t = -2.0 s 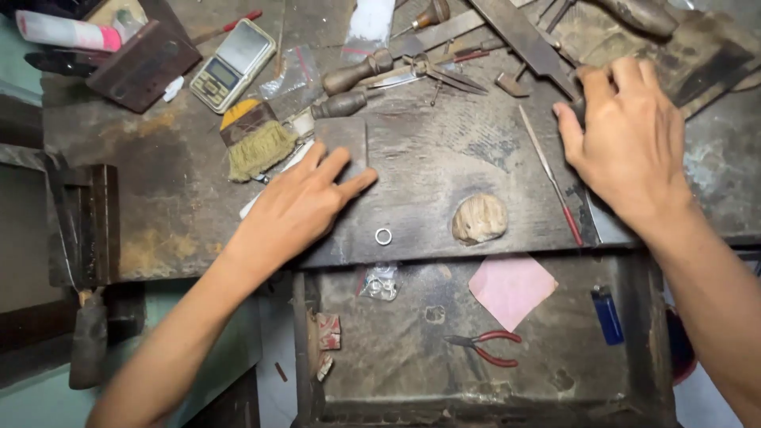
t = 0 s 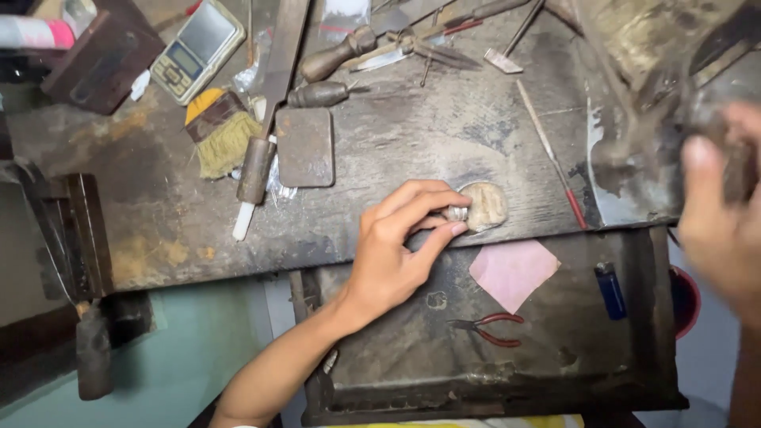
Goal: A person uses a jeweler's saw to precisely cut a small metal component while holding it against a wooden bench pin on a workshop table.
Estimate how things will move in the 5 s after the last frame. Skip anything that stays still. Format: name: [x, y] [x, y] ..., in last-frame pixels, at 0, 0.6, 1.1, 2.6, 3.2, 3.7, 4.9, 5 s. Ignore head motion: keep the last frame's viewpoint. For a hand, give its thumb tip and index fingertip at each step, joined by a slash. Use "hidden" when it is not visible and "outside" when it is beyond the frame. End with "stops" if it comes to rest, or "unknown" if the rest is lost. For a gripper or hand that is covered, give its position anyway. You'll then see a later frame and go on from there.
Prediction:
silver ring: [457, 213] [477, 209] [475, 213] [474, 209] [474, 207] stops
jeweler's saw: hidden [613, 185] [552, 222] [525, 221] [563, 192] [545, 143] [538, 124] [538, 124]
left hand: [463, 225]/[468, 205] [482, 225]/[480, 205] [480, 221]/[481, 202] [480, 219]/[467, 192] [479, 214]/[472, 197] [476, 215]/[468, 210] [465, 210]/[462, 207] [465, 209]/[461, 208]

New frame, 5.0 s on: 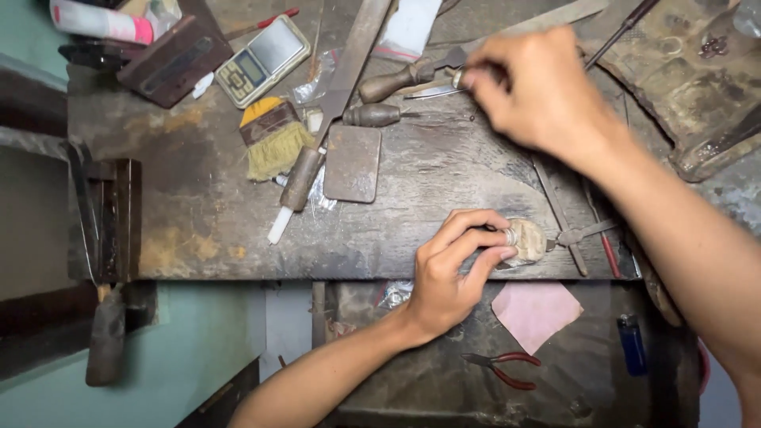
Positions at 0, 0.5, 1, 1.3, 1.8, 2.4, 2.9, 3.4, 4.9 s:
silver ring: [511, 237] [510, 238] [512, 238] [515, 237] [523, 207] [538, 221] stops
awl with dark wooden handle: [373, 115] [373, 115] [450, 127] [581, 203] [621, 212] [594, 257] [596, 260] [599, 257] [584, 240]
small graver with round wooden knob: [461, 78] [448, 100] [435, 121] stops
left hand: [508, 243]/[504, 241] [506, 247]/[490, 239] [504, 248]/[494, 239] [509, 246]/[497, 238] [524, 223]/[522, 201] [531, 223]/[539, 218] [533, 224]/[538, 218] [531, 222]/[538, 219] [529, 223]/[518, 226]
right hand: [473, 65]/[471, 65] [406, 98]/[394, 90] [471, 134]/[483, 122] [601, 208]/[602, 191] [593, 218]/[591, 199] [567, 247]/[551, 220] [567, 244]/[549, 219] [562, 243]/[548, 217] [552, 236]/[566, 232]

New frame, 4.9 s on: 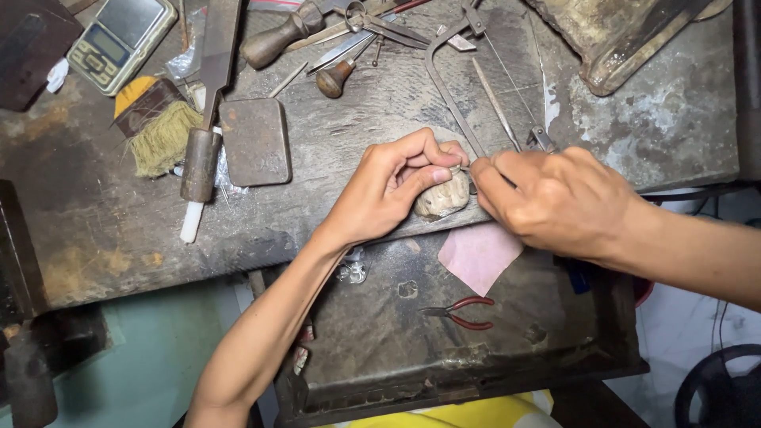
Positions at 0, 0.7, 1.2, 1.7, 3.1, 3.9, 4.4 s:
awl with dark wooden handle: [505, 180] [505, 178] hidden hidden hidden outside outside
left hand: [448, 172]/[437, 177] [447, 171]/[437, 178] [446, 170]/[438, 177] [446, 173]/[440, 177] [439, 164]/[462, 151] [448, 174]/[447, 138] [449, 178]/[450, 152]
right hand: [478, 181]/[491, 174] [477, 169]/[479, 182] [487, 167]/[483, 166] [496, 167]/[493, 169] unknown

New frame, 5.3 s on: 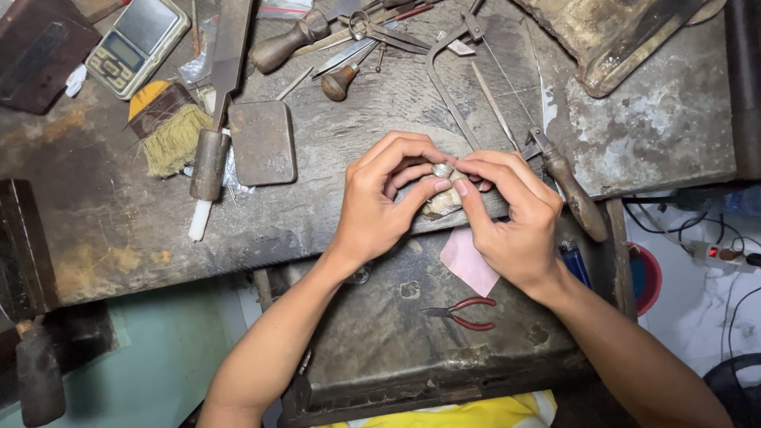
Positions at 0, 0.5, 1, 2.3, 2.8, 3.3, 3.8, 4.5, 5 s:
silver ring: [442, 170] [440, 168] [441, 170] [428, 153] [439, 162] [439, 163] [437, 166] [394, 128] [409, 139]
left hand: [448, 179]/[442, 159] [447, 176]/[437, 165] [447, 178]/[439, 164] [429, 163]/[429, 143] [433, 171]/[445, 157] [430, 169]/[444, 159] [429, 170]/[444, 158] [391, 137]/[383, 121] [404, 148]/[400, 132]
right hand: [460, 172]/[459, 165] outside [588, 418]/[519, 414] outside outside outside [306, 54]/[226, 36] [528, 40]/[509, 21] [403, 48]/[372, 52]

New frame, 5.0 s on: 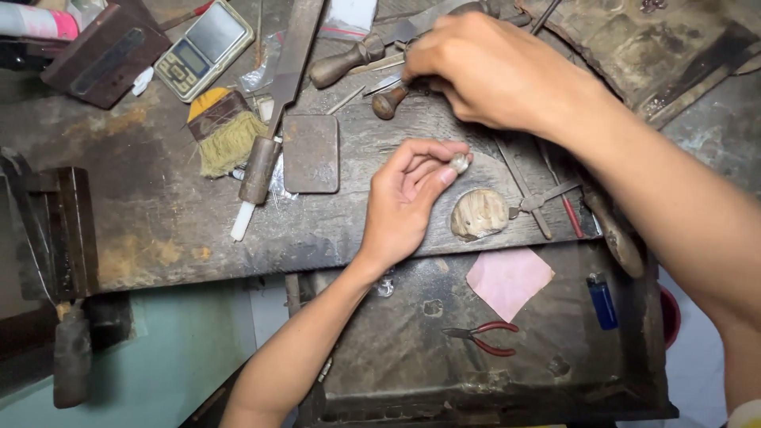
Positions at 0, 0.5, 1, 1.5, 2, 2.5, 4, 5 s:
silver ring: [459, 163] [477, 182] [491, 190] [495, 192] stops
awl with dark wooden handle: [473, 10] [455, 26] [496, 112] [549, 225] [551, 220] [549, 219] hidden [534, 208]
left hand: [453, 171]/[451, 156] [469, 187]/[471, 171] [482, 191]/[491, 187] [488, 190]/[492, 193] [490, 192]/[490, 195] [489, 192]/[492, 195] [487, 193]/[483, 196] [488, 194]/[480, 198]
right hand: [459, 77]/[428, 78] [476, 36]/[468, 29] unknown

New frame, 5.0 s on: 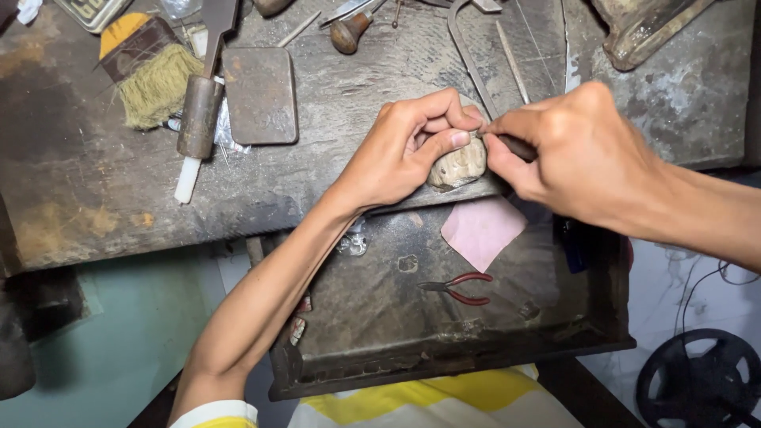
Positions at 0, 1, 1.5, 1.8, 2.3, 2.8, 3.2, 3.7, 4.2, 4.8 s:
silver ring: [474, 134] [471, 133] [473, 131] [468, 125] [457, 120] [449, 117] [452, 120] [446, 111] [448, 121] [445, 159]
jeweler's saw: [514, 65] [514, 65] [514, 65] [514, 65] [514, 65] [514, 65] [522, 65] [558, 89] [566, 130] [523, 169]
awl with dark wooden handle: [515, 146] hidden hidden hidden outside outside outside outside outside hidden
left hand: [465, 133]/[457, 138] [461, 132]/[454, 139] [464, 134]/[455, 139] [463, 130]/[474, 117] [451, 132]/[457, 90] [451, 127]/[462, 104] [453, 131]/[455, 103] [450, 127]/[455, 101] [454, 128]/[448, 68] [455, 169]/[447, 147]
right hand: [490, 144]/[518, 156] [507, 134]/[497, 130] [496, 142]/[520, 145] outside outside [559, 122]/[558, 100] [575, 152]/[594, 130] [593, 179]/[616, 150] [548, 242]/[586, 188] [512, 276]/[535, 238]

